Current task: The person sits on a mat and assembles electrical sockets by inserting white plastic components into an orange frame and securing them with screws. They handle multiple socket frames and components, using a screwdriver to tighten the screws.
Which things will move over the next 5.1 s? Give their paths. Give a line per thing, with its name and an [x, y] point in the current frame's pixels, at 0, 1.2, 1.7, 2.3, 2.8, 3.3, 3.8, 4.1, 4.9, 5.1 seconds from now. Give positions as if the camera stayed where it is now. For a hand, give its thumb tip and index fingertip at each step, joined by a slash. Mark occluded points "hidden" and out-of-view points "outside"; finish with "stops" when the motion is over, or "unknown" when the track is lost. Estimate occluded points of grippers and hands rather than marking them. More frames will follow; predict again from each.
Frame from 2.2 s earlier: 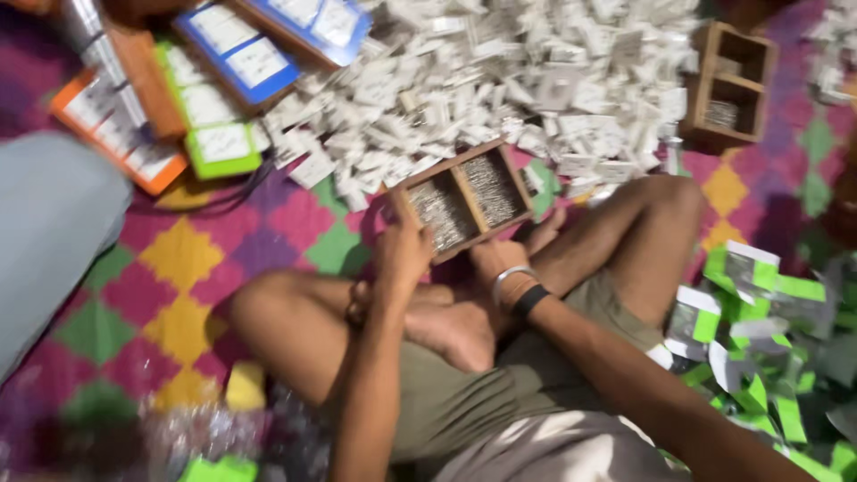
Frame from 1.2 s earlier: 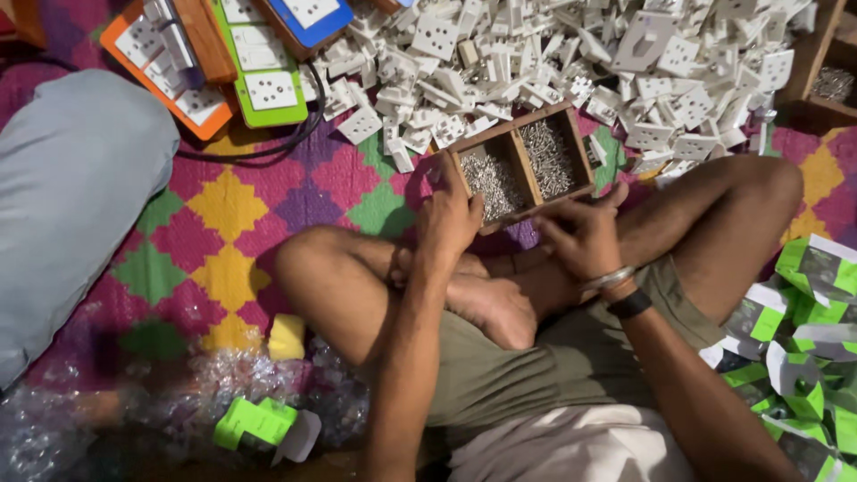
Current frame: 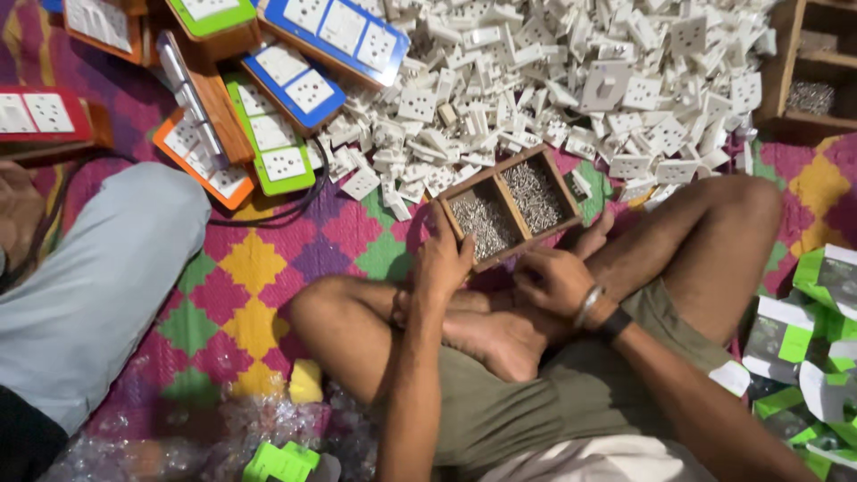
orange three-slot faceplate: hidden hidden hidden hidden hidden hidden hidden outside [439, 215] [497, 254]
shallow wooden socket box: hidden hidden hidden hidden hidden hidden hidden [626, 13] [463, 210] [519, 253]
left hand: [474, 235]/[431, 198] [458, 244]/[422, 202] [437, 252]/[410, 222] [613, 257]/[599, 233] [338, 210]/[284, 169] [53, 185]/outside [15, 162]/outside [36, 204]/outside [504, 230]/[461, 215] [543, 289]/[480, 237]
right hand: [521, 276]/[520, 265] [544, 209]/[556, 203] [535, 208]/[551, 189] [569, 11]/outside [563, 170]/[569, 137] [537, 192]/[527, 163] [594, 106]/[601, 83] [669, 52]/[644, 48] [514, 283]/[518, 212] [546, 320]/[497, 236]

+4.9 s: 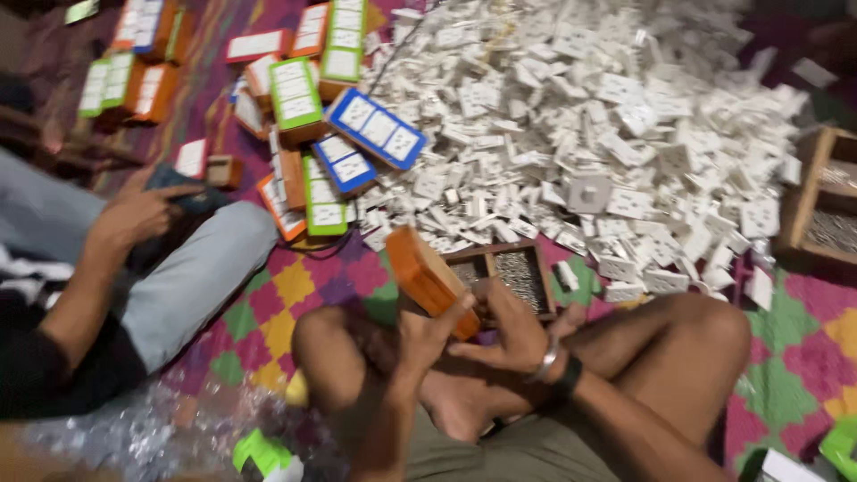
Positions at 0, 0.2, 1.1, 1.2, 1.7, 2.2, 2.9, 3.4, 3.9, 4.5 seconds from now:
orange three-slot faceplate: [426, 278] [458, 322] [455, 274] [405, 253] [357, 276] [477, 292] [358, 268] [512, 273] [456, 262] [495, 269]
shallow wooden socket box: [439, 278] [464, 324] [467, 277] [409, 268] [363, 288] [347, 288] stops
white square socket insert: hidden hidden hidden hidden hidden hidden hidden [456, 304] [422, 290] [452, 291]
left hand: [465, 302]/[445, 283] [476, 361]/[446, 304] [462, 320]/[435, 268] [412, 294]/[375, 241] [361, 309]/[347, 265] [402, 297]/[369, 267] [301, 303]/[317, 276] [421, 288]/[453, 267] [416, 286]/[426, 266] [442, 281]/[452, 259]
right hand: [455, 348]/[470, 289] [468, 388]/[449, 305] [469, 340]/[467, 289] [474, 322]/[474, 266] [507, 307]/[507, 278] [487, 274]/[480, 269] [413, 244]/[424, 241] [468, 314]/[472, 299] [522, 286]/[533, 273] [535, 291]/[535, 281]

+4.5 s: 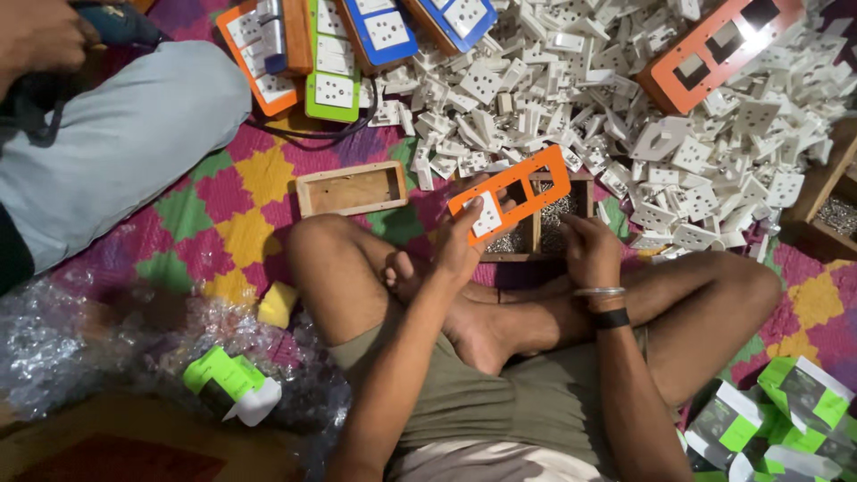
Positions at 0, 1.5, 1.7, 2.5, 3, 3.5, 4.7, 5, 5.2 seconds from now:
orange three-slot faceplate: [510, 195] [496, 186] [509, 194] [519, 205] [533, 213] [531, 212] [542, 215] [539, 215] [519, 198]
white square socket insert: [483, 214] [469, 207] [483, 212] [493, 218] [503, 224] [505, 221] [513, 225] [508, 229] [484, 216]
left hand: [478, 201]/[485, 178] [461, 198]/[471, 179] [474, 200]/[481, 179] [481, 200]/[498, 186] [488, 203]/[510, 193] [493, 206]/[511, 194] [506, 215]/[522, 204] [496, 214]/[514, 203] [464, 203]/[487, 187]
right hand: [564, 226]/[564, 216] [555, 226]/[571, 219] [553, 225]/[553, 219] [555, 232]/[543, 218] [517, 227]/[515, 217] [506, 233]/[508, 225] [515, 224]/[522, 225] [519, 225]/[526, 240] [541, 223]/[536, 223]

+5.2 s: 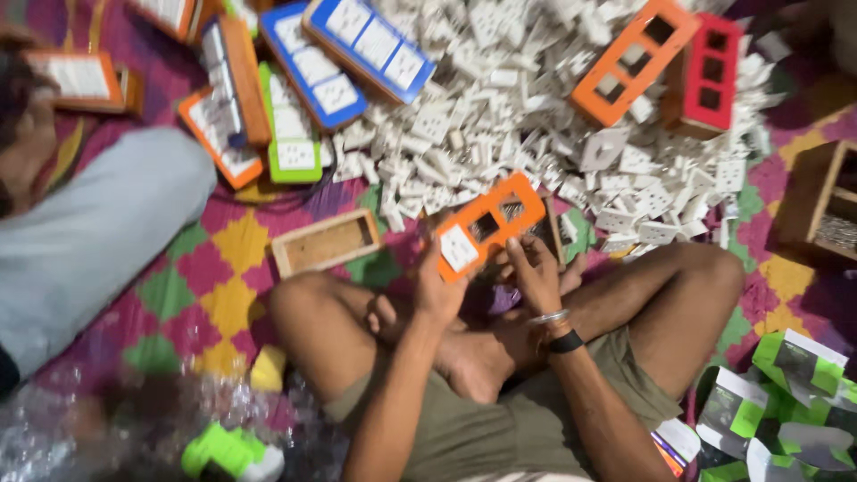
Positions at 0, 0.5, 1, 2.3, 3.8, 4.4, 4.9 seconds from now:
orange three-slot faceplate: [487, 225] [531, 225] [432, 182] [471, 198] [470, 206] [453, 199] [457, 195]
white square socket insert: [458, 248] [510, 250] [417, 221] [455, 229] [455, 234] [440, 230] [445, 225]
left hand: [436, 239]/[456, 219] [492, 273]/[521, 253] [412, 238]/[402, 216] [450, 242]/[446, 229] [451, 248]/[450, 236] [435, 243]/[432, 230] [439, 237]/[434, 220]
right hand: [513, 245]/[509, 245] [558, 210]/[550, 208] [484, 236]/[487, 231] [474, 236]/[471, 240] [462, 243]/[471, 241] [466, 256]/[472, 254] [470, 260]/[471, 255]

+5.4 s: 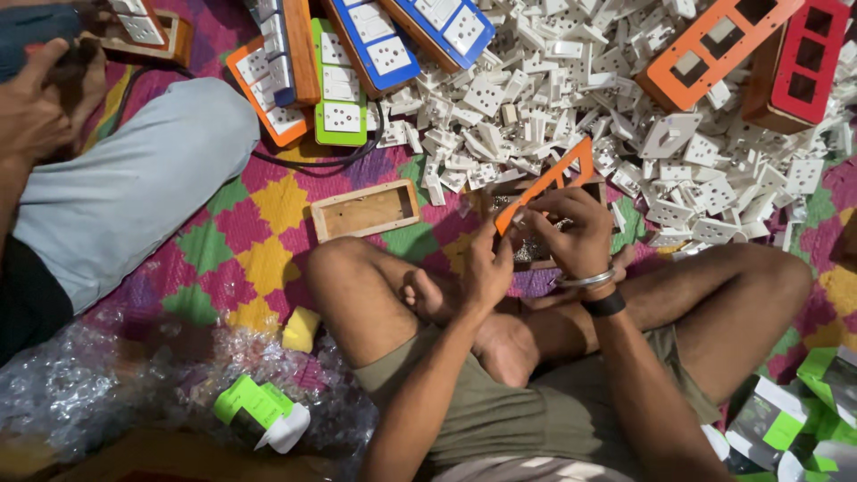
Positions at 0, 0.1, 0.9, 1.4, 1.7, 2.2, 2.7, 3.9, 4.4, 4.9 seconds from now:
orange three-slot faceplate: [545, 186] [548, 187] [545, 191] [548, 198] [550, 198] [549, 199] [552, 197] [552, 203] [556, 202] [561, 206]
left hand: [511, 233]/[505, 207] [513, 233]/[511, 206] [513, 235]/[513, 205] [516, 241]/[517, 212] [519, 240]/[521, 212] [515, 238]/[517, 209] [520, 235]/[520, 210] [517, 242]/[522, 213] [520, 244]/[526, 214] [517, 246]/[538, 217]
right hand: [533, 213]/[537, 204] [532, 217]/[536, 208] [524, 222]/[535, 219] [536, 211]/[544, 212] [538, 214]/[546, 216] [531, 219]/[539, 219] [551, 221]/[548, 215] [533, 224]/[542, 222] [542, 223]/[556, 220] [570, 210]/[561, 210]

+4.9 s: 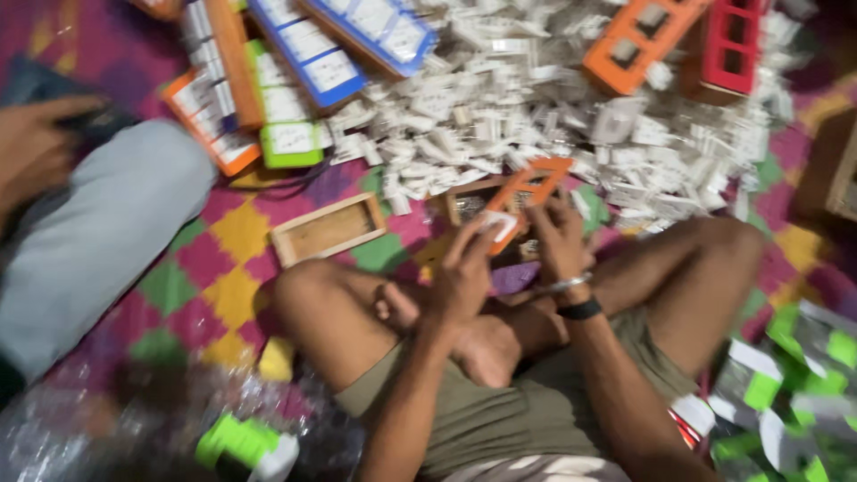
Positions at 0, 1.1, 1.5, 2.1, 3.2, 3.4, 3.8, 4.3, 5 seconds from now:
orange three-slot faceplate: [522, 202] [482, 221] [506, 222] [515, 228] [504, 228] [500, 227] [507, 225] [511, 230] [498, 237]
white square socket insert: [497, 225] [464, 247] hidden hidden [483, 250] [478, 248] [486, 249] [483, 251] [477, 254]
white rectangular switch insert: [580, 205] [580, 205] [497, 237] [502, 240] [493, 235] [487, 235] [496, 234] [499, 237] [489, 243]
white rectangular switch insert: hidden hidden hidden hidden hidden hidden [587, 190] [511, 226] [505, 234]
left hand: [484, 247]/[499, 216] [480, 255]/[449, 200] [481, 260]/[468, 206] [481, 261]/[478, 210] [499, 266]/[471, 208] [496, 261]/[468, 207] [498, 261]/[474, 206] [477, 266]/[482, 210] [501, 265]/[476, 209]
right hand: [532, 204]/[524, 205] [562, 213]/[600, 209] [496, 251]/[520, 238] [500, 254]/[519, 243] [559, 147]/[568, 139] [545, 135]/[559, 123] [608, 176]/[611, 177] [514, 237]/[520, 225] [548, 224]/[546, 213]

